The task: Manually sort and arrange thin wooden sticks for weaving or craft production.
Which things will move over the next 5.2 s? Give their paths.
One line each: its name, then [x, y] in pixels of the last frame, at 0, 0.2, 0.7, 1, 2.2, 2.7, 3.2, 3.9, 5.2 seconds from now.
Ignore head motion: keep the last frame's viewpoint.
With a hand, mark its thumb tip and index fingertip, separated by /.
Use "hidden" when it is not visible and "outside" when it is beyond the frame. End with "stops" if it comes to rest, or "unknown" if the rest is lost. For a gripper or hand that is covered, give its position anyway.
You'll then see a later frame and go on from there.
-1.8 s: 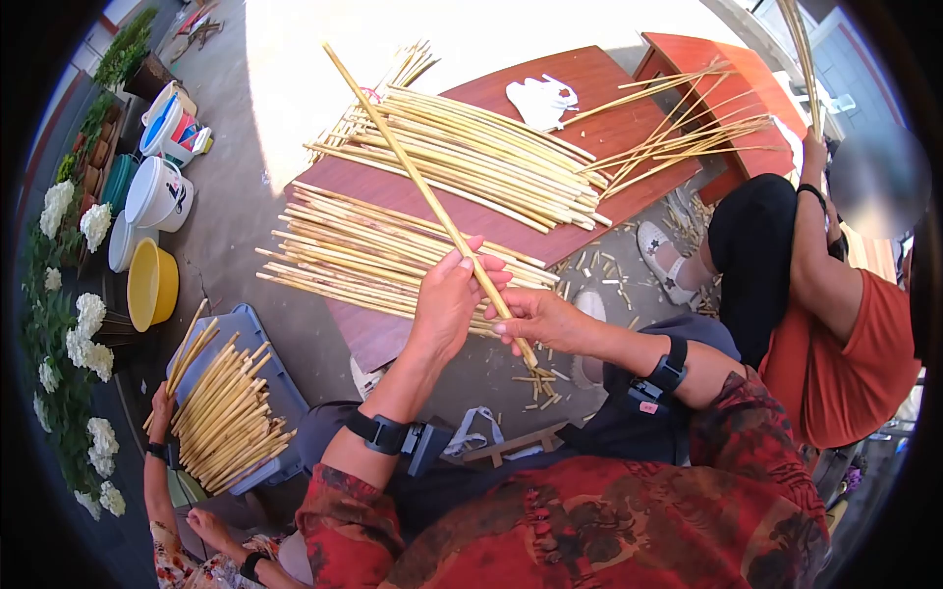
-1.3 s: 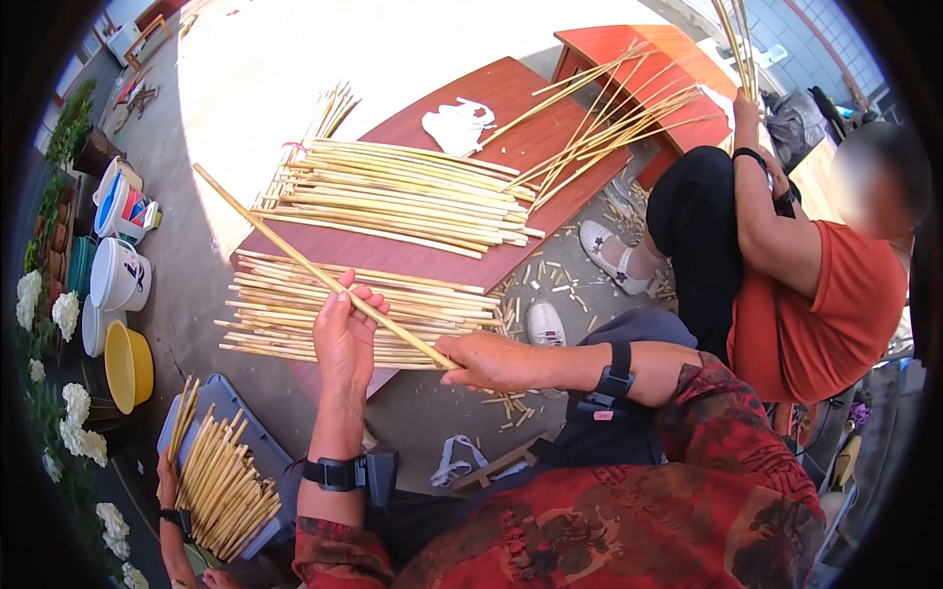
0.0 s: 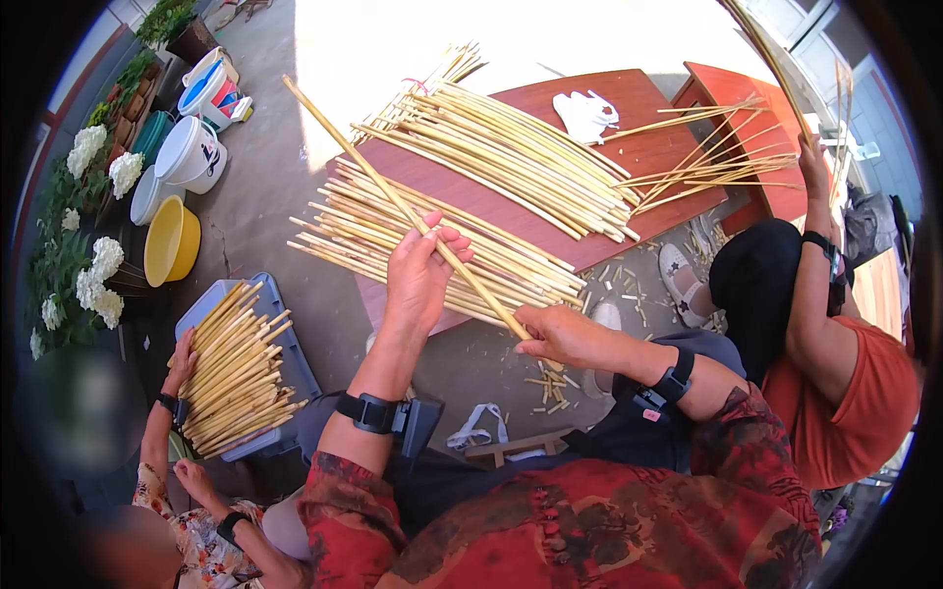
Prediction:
thick yellow wooden stick: [413, 218] [393, 210] [337, 252] [375, 298] [365, 253] [397, 276] [396, 267] [461, 344] [453, 379]
left hand: [435, 233]/[444, 216] [442, 239]/[456, 230] [355, 235]/[379, 229] [274, 242]/[292, 228] [386, 270]/[403, 248] [396, 270]/[415, 250] [387, 259]/[401, 244] [317, 251]/[329, 230] [314, 286]/[323, 264]
right hand: [524, 344]/[526, 334] [519, 335]/[514, 329] [487, 351]/[483, 346] [582, 396]/[570, 387] [493, 361]/[477, 362] [530, 393]/[514, 389] [532, 382]/[521, 373] [628, 448]/[623, 428] [609, 477]/[599, 460]

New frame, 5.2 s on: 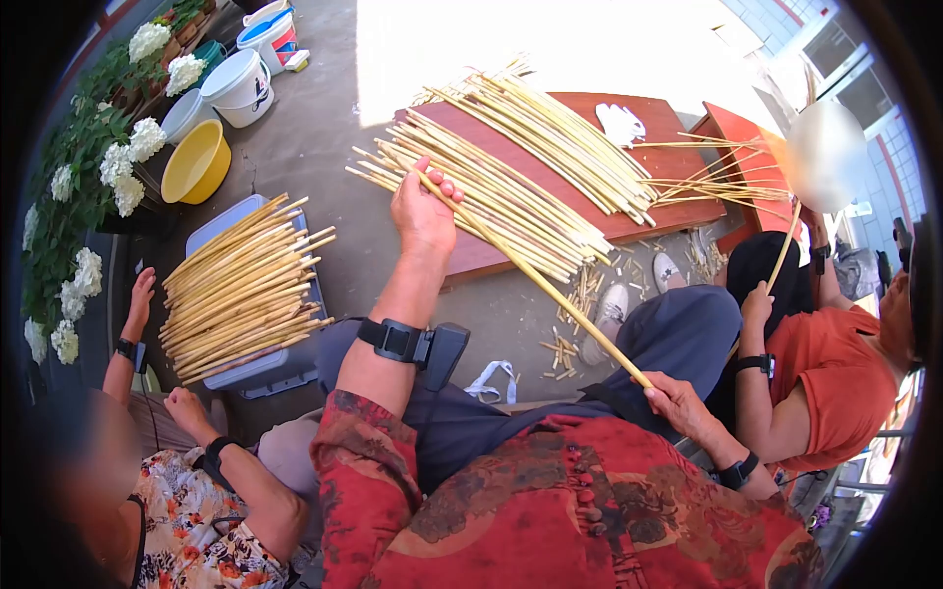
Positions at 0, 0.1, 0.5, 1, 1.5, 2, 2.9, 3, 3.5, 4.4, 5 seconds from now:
thick yellow wooden stick: [528, 268] [535, 271] [530, 278] [511, 232] [458, 179] [484, 169] [509, 167] [517, 163] [497, 162] [483, 186] hidden
left hand: [411, 171]/[422, 158] [393, 163]/[403, 152] [374, 158]/[397, 147] [453, 175]/[474, 176] [452, 163]/[470, 166] [485, 155]/[500, 155] [442, 126]/[462, 123] [483, 137]/[499, 137] [524, 172]/[537, 176] [553, 238]/[558, 248] [555, 244]/[558, 252]
right hand: [646, 389]/[635, 376] [647, 388]/[637, 373] [648, 388]/[638, 371] [625, 334]/[616, 318] [606, 252]/[598, 238] [581, 209]/[571, 203] [604, 238]/[597, 228] [606, 232]/[600, 221] [590, 234]/[580, 234] [563, 237]/[560, 226] [558, 238]/[555, 226]

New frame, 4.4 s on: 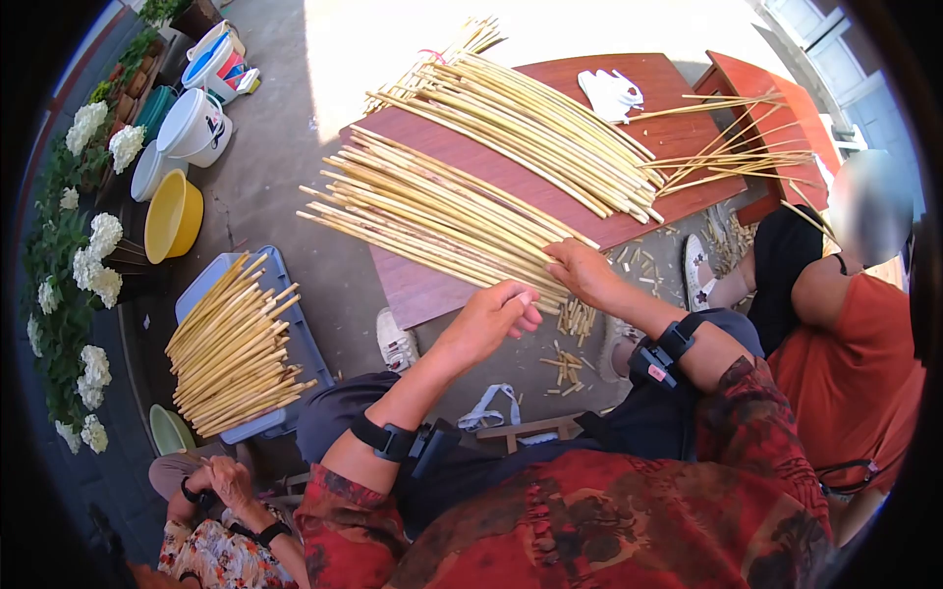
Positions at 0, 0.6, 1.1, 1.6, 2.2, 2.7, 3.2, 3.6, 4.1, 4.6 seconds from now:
pale thin wooden stick: hidden hidden [487, 140] [484, 135] [488, 151] [415, 150] [370, 201] [356, 232] [377, 260] [486, 339]
left hand: [526, 297]/[536, 302] [529, 304]/[536, 306] [534, 300]/[539, 301] [523, 297]/[531, 295] [517, 286]/[528, 284] [496, 213]/[509, 202] [407, 215]/[440, 206] [376, 239]/[408, 232] [321, 215]/[350, 206] [294, 212]/[320, 191]
right hand: [548, 270]/[545, 254] [545, 268]/[540, 253] [587, 217]/[580, 211] [585, 209]/[581, 203] [579, 211]/[579, 205] [545, 273]/[551, 254] [505, 344]/[517, 332] [491, 372]/[502, 356] [539, 391]/[538, 378] [652, 469]/[637, 462]

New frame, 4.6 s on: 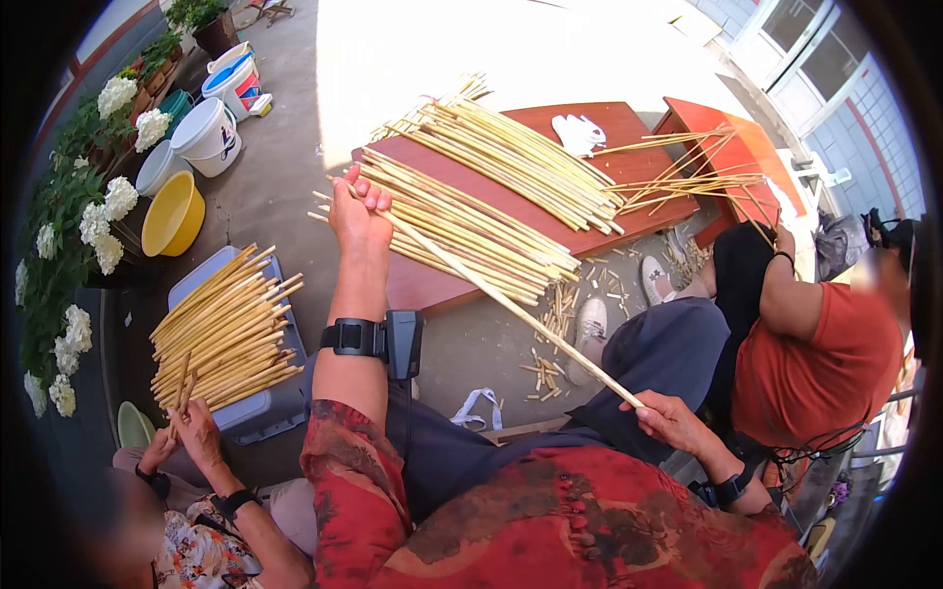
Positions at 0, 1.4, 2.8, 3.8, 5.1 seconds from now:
pale thin wooden stick: [483, 284] [406, 222] [411, 213] [437, 213] [439, 209]
left hand: [332, 182]/[357, 168] [377, 190]/[388, 180] [392, 196]/[399, 182] [427, 204]/[443, 196] [419, 196]/[424, 181]
right hand: [639, 410]/[623, 410] [534, 335]/[511, 335] [523, 294]/[499, 308] [568, 297]/[557, 283] [562, 323]/[554, 301]

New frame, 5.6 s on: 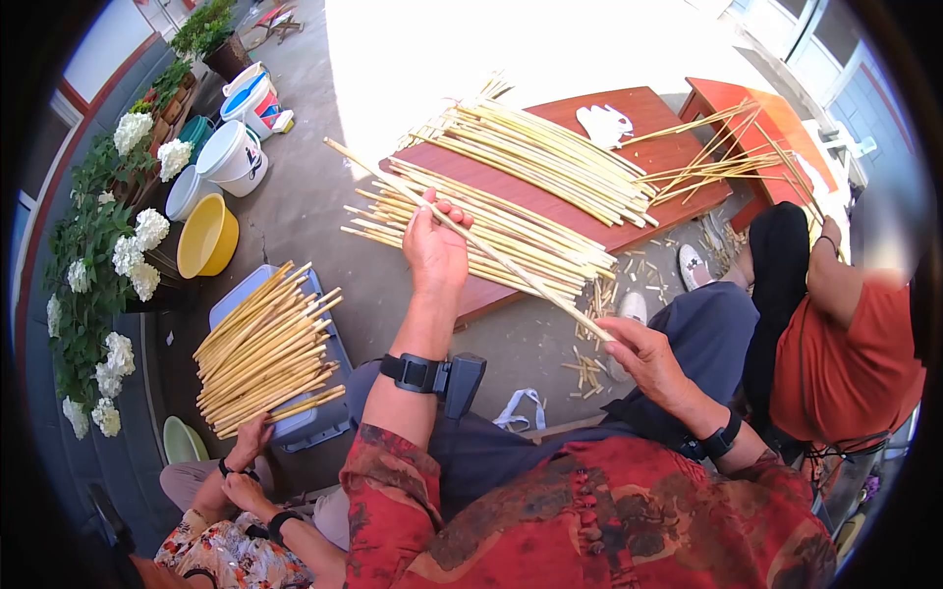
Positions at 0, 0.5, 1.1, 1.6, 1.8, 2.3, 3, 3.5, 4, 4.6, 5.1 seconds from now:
pale thin wooden stick: [470, 239] [521, 273] [591, 190] [451, 243] [466, 264] [494, 275] [451, 258] [477, 284] [457, 268] [462, 257] [537, 295]
left hand: [412, 202]/[422, 186] [435, 213]/[441, 197] [464, 217]/[469, 207] [409, 199]/[429, 194] [366, 199]/[386, 189] [378, 206]/[409, 187] [357, 204]/[385, 187] [342, 209]/[368, 191] [346, 205]/[369, 190] [388, 196]/[398, 182] [404, 197]/[413, 185]
right hand: [615, 351]/[607, 328] [659, 373]/[655, 348] [621, 292]/[618, 271] [586, 350]/[576, 321] [626, 366]/[621, 343] [627, 377]/[622, 357] [596, 371]/[586, 354] [623, 388]/[615, 368] [593, 367]/[586, 348] [624, 369]/[616, 348] [676, 415]/[674, 395]

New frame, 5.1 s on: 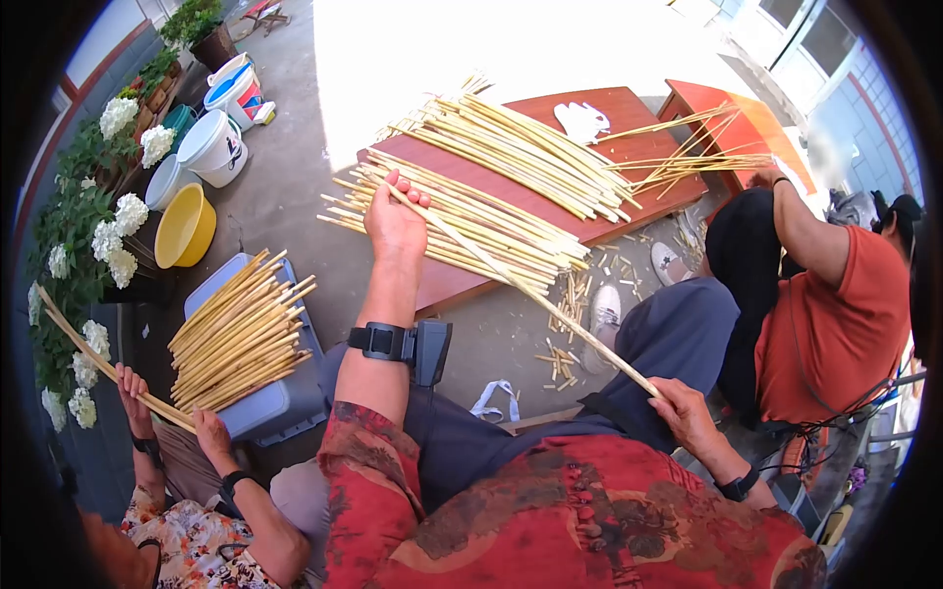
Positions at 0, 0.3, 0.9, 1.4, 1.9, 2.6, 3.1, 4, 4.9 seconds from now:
pale thin wooden stick: [510, 277] [496, 280] [506, 264] [505, 213] [471, 167] [491, 172] [491, 165] [487, 152] hidden
slender yellow wooden stick: hidden hidden hidden hidden hidden hidden [494, 162] [484, 155] [434, 122]
left hand: [381, 179]/[391, 169] [362, 180]/[373, 168] [371, 175]/[381, 167] [344, 179]/[354, 170] [333, 181]/[344, 171] [349, 166]/[363, 155] [388, 157]/[396, 151] [411, 164]/[423, 158] [463, 170]/[468, 175]
right hand: [652, 402]/[649, 381] [636, 387]/[634, 366] [623, 346]/[609, 339] [617, 332]/[601, 328] [585, 241]/[579, 234] [568, 231]/[569, 228] [557, 226]/[550, 226] [563, 208]/[558, 207] [522, 204]/[524, 201]

